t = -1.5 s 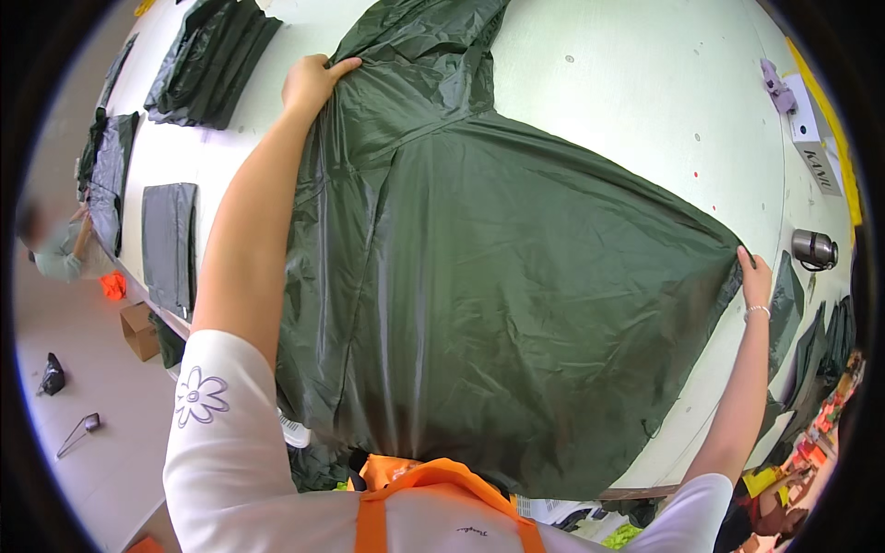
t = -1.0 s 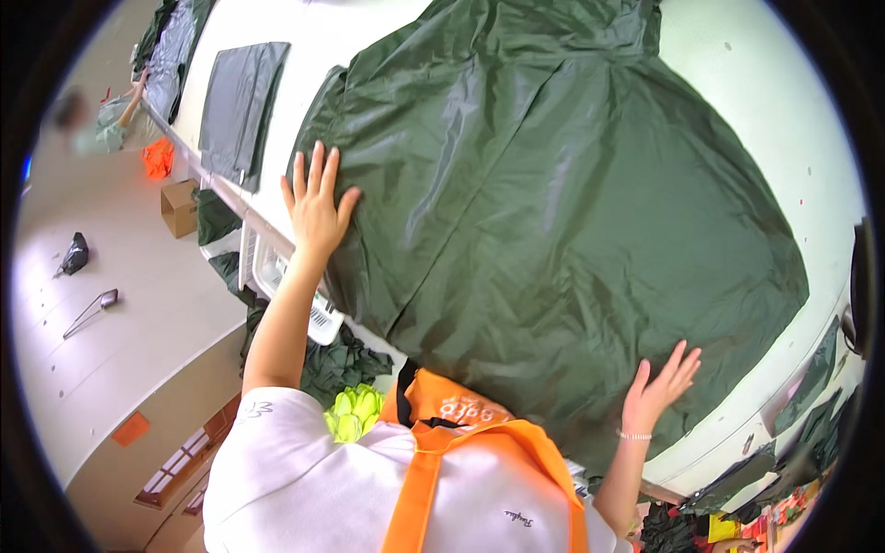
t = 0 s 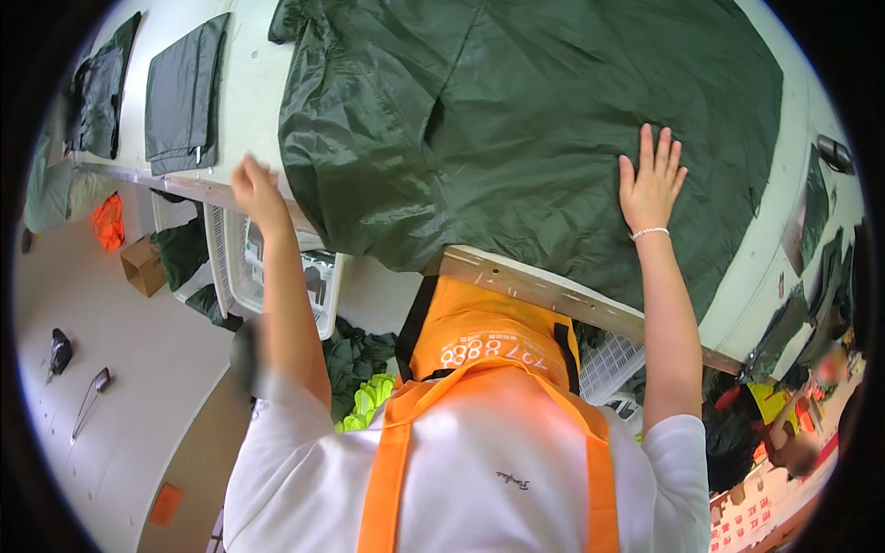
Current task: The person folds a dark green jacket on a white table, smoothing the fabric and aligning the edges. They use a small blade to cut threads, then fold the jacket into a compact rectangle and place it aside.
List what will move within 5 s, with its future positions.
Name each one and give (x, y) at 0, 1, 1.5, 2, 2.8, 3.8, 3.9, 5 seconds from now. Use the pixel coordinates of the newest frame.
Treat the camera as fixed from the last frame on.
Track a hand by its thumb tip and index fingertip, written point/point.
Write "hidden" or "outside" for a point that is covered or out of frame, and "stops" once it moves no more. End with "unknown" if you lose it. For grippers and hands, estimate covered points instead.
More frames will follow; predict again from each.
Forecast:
dark green jacket: (526, 124) (574, 129) (571, 57) (580, 51) (538, 108) (604, 96) (592, 92) (583, 106)
left hand: (249, 157)/(257, 163) (315, 251)/(331, 252) outside (317, 59)/(307, 70) (336, 123)/(307, 137) (469, 143)/(480, 74) (455, 146)/(468, 79) (331, 83)/(331, 55)
right hand: (623, 156)/(646, 126) (667, 332)/(690, 316) (806, 248)/(803, 241) (752, 213)/(741, 214) (631, 259)/(625, 217) (737, 224)/(755, 204) (719, 219)/(737, 193) (752, 228)/(762, 202)

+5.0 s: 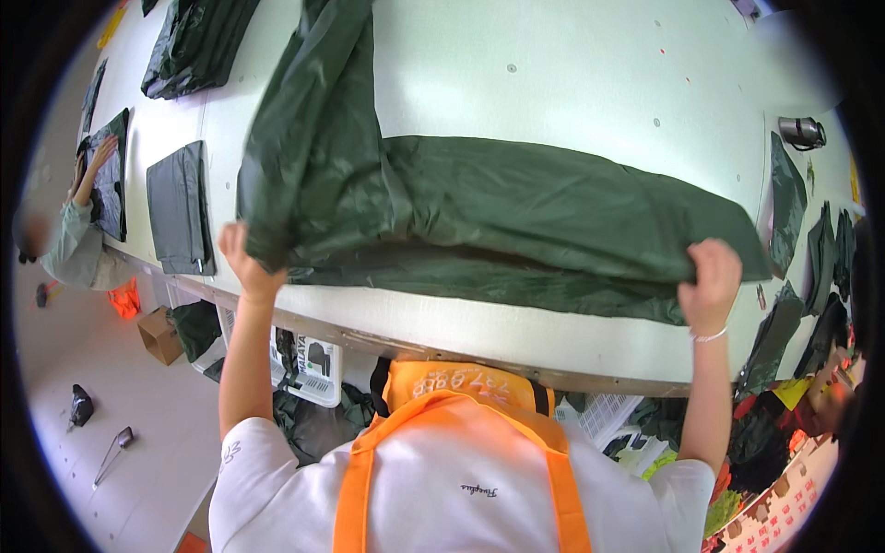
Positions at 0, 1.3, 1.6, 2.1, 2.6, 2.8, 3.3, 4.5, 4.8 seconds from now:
dark green jacket: (470, 214) (406, 243) (406, 264) (471, 303) (504, 250) (513, 261) (515, 263) (455, 260) (443, 246)
left hand: (278, 234)/(271, 214) (361, 295)/(346, 283) (324, 278)/(307, 263) (253, 218)/(241, 196) (405, 259)/(377, 200) (364, 216)/(317, 178) (363, 224)/(339, 180) (494, 220)/(508, 227) (489, 239)/(499, 230)
right hand: (690, 268)/(693, 242) outside unknown

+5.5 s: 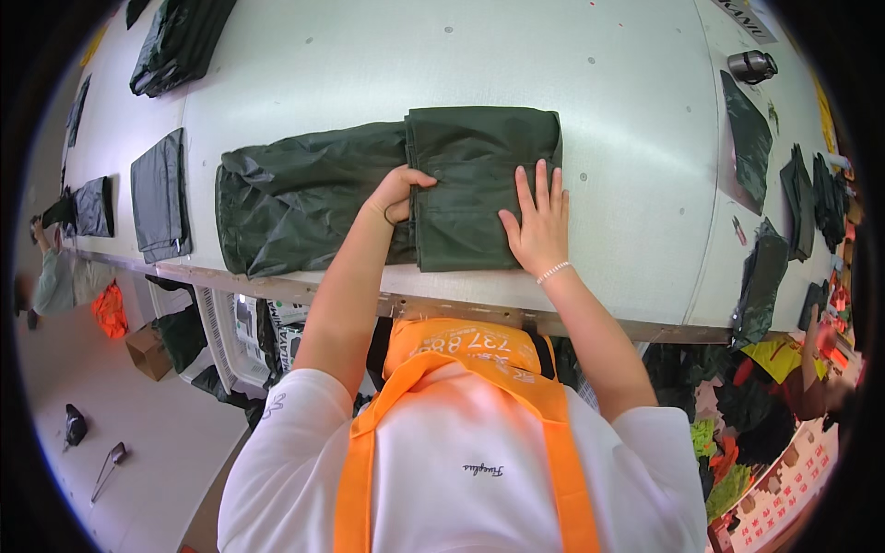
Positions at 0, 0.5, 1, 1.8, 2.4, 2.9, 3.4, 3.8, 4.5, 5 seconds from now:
dark green jacket: (401, 194) (385, 194) (367, 197) (353, 199) (407, 171) (454, 202) (450, 201) (466, 187) (440, 122) (266, 12)
left hand: (430, 177)/(448, 173) (412, 147)/(411, 159) (411, 148)/(409, 158) (246, 252)/(227, 277) (448, 253)/(439, 239) (452, 184)/(435, 140) (451, 231)/(435, 167) (470, 274)/(487, 226) (457, 215)/(474, 162) (210, 83)/(171, 81)
right hand: (503, 205)/(521, 163) (499, 193)/(511, 162) (541, 313)/(548, 311) (427, 200)/(426, 156) (478, 161)/(454, 138) (526, 138)/(536, 124) (481, 130)/(493, 91) (491, 125)/(510, 118) (530, 166)/(557, 137) (344, 8)/outside

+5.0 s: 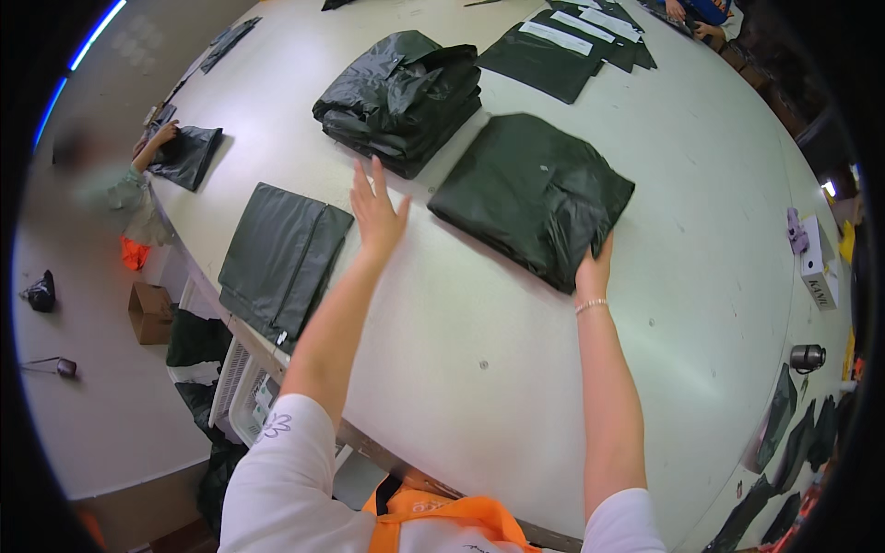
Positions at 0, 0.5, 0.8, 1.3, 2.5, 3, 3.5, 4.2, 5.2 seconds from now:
dark green jacket: (536, 196) (484, 136) (504, 141) stops
left hand: (414, 199)/(379, 161) (389, 155)/(356, 122) (528, 379)/(535, 331) (597, 548)/(638, 538) outside/(661, 533) outside outside outside outside
right hand: (586, 237)/(607, 225) (556, 152)/(559, 156) (595, 344)/(614, 330) outside outside outside outside outside unknown

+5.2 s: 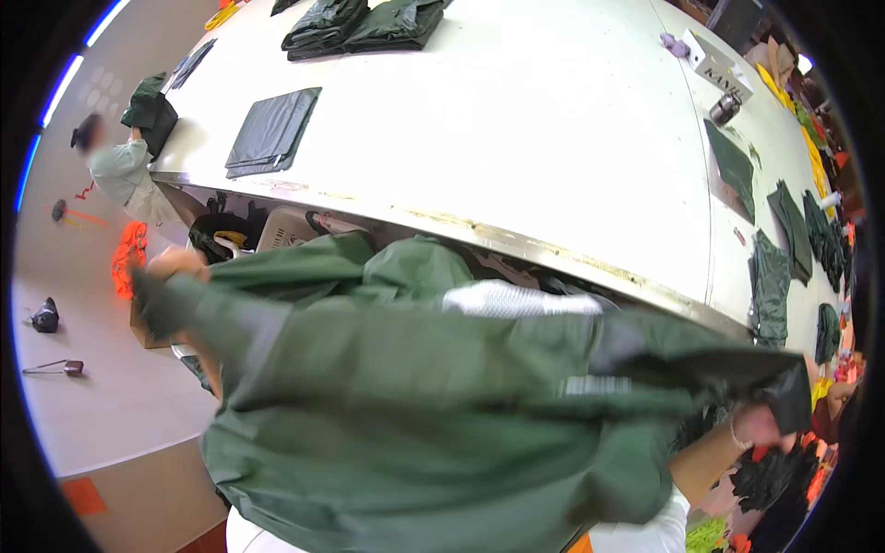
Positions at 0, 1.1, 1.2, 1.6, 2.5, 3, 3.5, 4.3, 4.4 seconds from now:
dark green jacket: (442, 401) (545, 181) (542, 175) (533, 153) (532, 151) (543, 158) (547, 166) (558, 152) (559, 153)
left hand: (203, 281)/(198, 265) (471, 91)/(451, 98) (471, 90)/(453, 89) (478, 162)/(465, 180) (568, 142)/(565, 142) (500, 132)/(471, 116) (479, 103)/(475, 93) (534, 150)/(538, 130) (530, 147)/(534, 128)
right hand: (797, 396)/(793, 362) (640, 136)/(647, 148) (644, 130)/(652, 138) (575, 152)/(568, 169) (542, 182)/(542, 192) (622, 200)/(621, 180) (645, 178)/(648, 184) (559, 185)/(563, 159) (554, 191)/(557, 168)

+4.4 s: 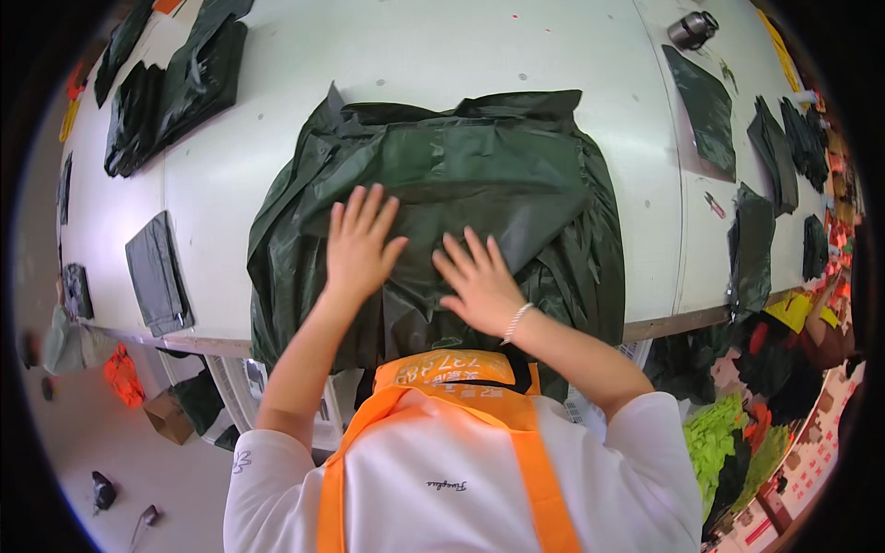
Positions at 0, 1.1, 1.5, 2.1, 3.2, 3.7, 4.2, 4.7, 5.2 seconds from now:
dark green jacket: (440, 228) (486, 217) (481, 214) (426, 235) (369, 245) (372, 247) (371, 250) (371, 239) (403, 239)
small pink thread snips: (715, 205) (591, 153) (590, 147) hidden (293, 122) (302, 136) (293, 146) (474, 90) (625, 207)
left hand: (397, 242)/(392, 207) (559, 144)/(553, 142) (562, 141)/(559, 139) (278, 215)/(283, 243) (300, 151)/(303, 149) (300, 147)/(305, 144) (305, 152)/(304, 146) (251, 171)/(244, 165) (303, 220)/(299, 212)
right hand: (448, 294)/(443, 258) (584, 165)/(590, 158) (583, 157)/(588, 152) (515, 165)/(505, 155) (309, 134)/(314, 129) (328, 133)/(347, 135) (324, 140)/(341, 141) (488, 104)/(496, 104) (595, 204)/(606, 197)

